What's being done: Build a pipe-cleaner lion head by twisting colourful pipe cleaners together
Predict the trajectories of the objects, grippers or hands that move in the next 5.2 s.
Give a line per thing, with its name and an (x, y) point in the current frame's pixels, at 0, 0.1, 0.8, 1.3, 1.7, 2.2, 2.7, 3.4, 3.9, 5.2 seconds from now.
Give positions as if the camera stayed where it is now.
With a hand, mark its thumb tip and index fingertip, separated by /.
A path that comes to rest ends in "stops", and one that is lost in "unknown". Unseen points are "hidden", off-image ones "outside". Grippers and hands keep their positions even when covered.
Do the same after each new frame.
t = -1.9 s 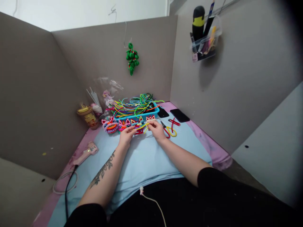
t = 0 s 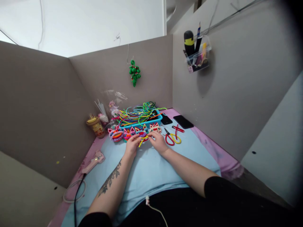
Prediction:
right hand: (149, 137)/(146, 136) (149, 137)/(146, 137) (141, 143)/(142, 134) (146, 143)/(141, 133) (148, 137)/(146, 135) (148, 137)/(147, 138) (148, 136)/(148, 136) (148, 136)/(149, 136) (148, 137)/(149, 136) (152, 132)/(150, 135)

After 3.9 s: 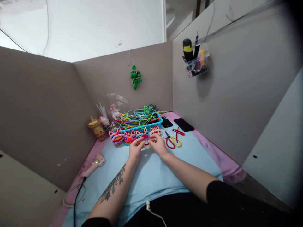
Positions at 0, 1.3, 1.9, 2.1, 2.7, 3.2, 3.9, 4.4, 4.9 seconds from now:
red, purple and yellow pipe-cleaner lion head piece: (146, 139) (144, 139) (143, 139) (144, 138) (146, 139) (142, 133) (148, 135) (145, 139) (145, 140)
left hand: (146, 141)/(144, 139) (139, 139)/(137, 136) (143, 140)/(142, 136) (143, 141)/(143, 137) (145, 142)/(143, 138) (141, 140)/(139, 134) (149, 147)/(151, 145) (145, 142)/(143, 136) (146, 143)/(145, 139)
right hand: (148, 141)/(150, 139) (153, 135)/(151, 138) (144, 145)/(144, 139) (147, 143)/(146, 140) (150, 140)/(148, 141) (148, 139)/(150, 139) (149, 137)/(152, 138) (149, 141)/(151, 141) (149, 141)/(148, 138)

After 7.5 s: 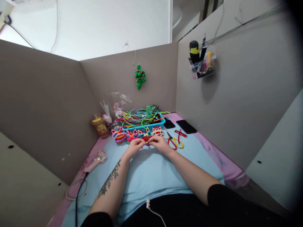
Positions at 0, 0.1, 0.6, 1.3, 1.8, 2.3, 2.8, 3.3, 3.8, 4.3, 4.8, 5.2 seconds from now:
left hand: (145, 142)/(145, 145) (145, 142)/(145, 146) (145, 141)/(143, 142) (146, 141)/(146, 140) (146, 140)/(143, 138) (146, 141)/(142, 137) (147, 143)/(146, 141) (145, 140)/(144, 143) (144, 137)/(144, 141) (144, 138)/(142, 140) (145, 140)/(144, 142) (146, 142)/(144, 138)
right hand: (149, 143)/(148, 142) (150, 142)/(148, 141) (149, 141)/(150, 141) (150, 142)/(147, 143) (150, 142)/(147, 144) (149, 141)/(148, 141) (150, 142)/(150, 144) (148, 142)/(150, 143) (154, 134)/(153, 134) (166, 127)/(161, 132) (150, 143)/(151, 145) (153, 139)/(154, 138)

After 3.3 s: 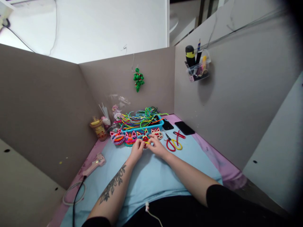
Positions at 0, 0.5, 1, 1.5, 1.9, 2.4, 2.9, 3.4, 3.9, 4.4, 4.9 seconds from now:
right hand: (147, 144)/(149, 145) (153, 136)/(152, 136) (165, 128)/(160, 134) (149, 144)/(150, 147) (152, 140)/(153, 140) (149, 142)/(150, 140) (148, 143)/(148, 143) (149, 143)/(149, 142) (148, 146)/(149, 146) (149, 142)/(151, 144) (149, 142)/(151, 144)

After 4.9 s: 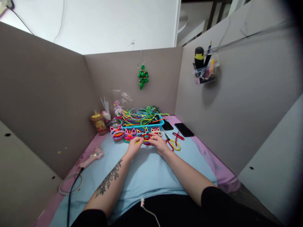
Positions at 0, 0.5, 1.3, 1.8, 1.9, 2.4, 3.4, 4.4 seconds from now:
left hand: (144, 139)/(144, 143) (139, 137)/(138, 136) (144, 139)/(141, 139) (144, 138)/(142, 140) (143, 138)/(142, 139) (143, 138)/(144, 137) (145, 140)/(146, 137) (144, 142)/(142, 135)
right hand: (148, 140)/(151, 142) (149, 138)/(150, 141) (148, 141)/(148, 140) (144, 144)/(146, 148) (145, 144)/(146, 150) (148, 140)/(148, 134) (144, 144)/(144, 147) (151, 135)/(150, 137)

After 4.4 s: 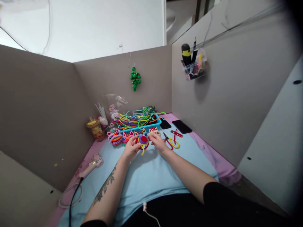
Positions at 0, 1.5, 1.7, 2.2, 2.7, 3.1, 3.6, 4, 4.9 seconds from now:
red, purple and yellow pipe-cleaner lion head piece: (143, 141) (139, 137) (139, 137) (141, 139) stops
left hand: (141, 144)/(139, 137) (137, 140)/(133, 136) (137, 139)/(131, 136) (141, 141)/(135, 137) (140, 140)/(134, 138) (141, 140)/(136, 138) (140, 140)/(134, 137) (141, 140)/(135, 137) (143, 141)/(137, 134)
right hand: (148, 136)/(148, 139) (148, 138)/(148, 137) (145, 141)/(146, 143) (143, 149)/(144, 150) (143, 147)/(145, 147) (145, 144)/(144, 144) (144, 145)/(145, 146) (145, 144)/(146, 146) (145, 143)/(144, 144)

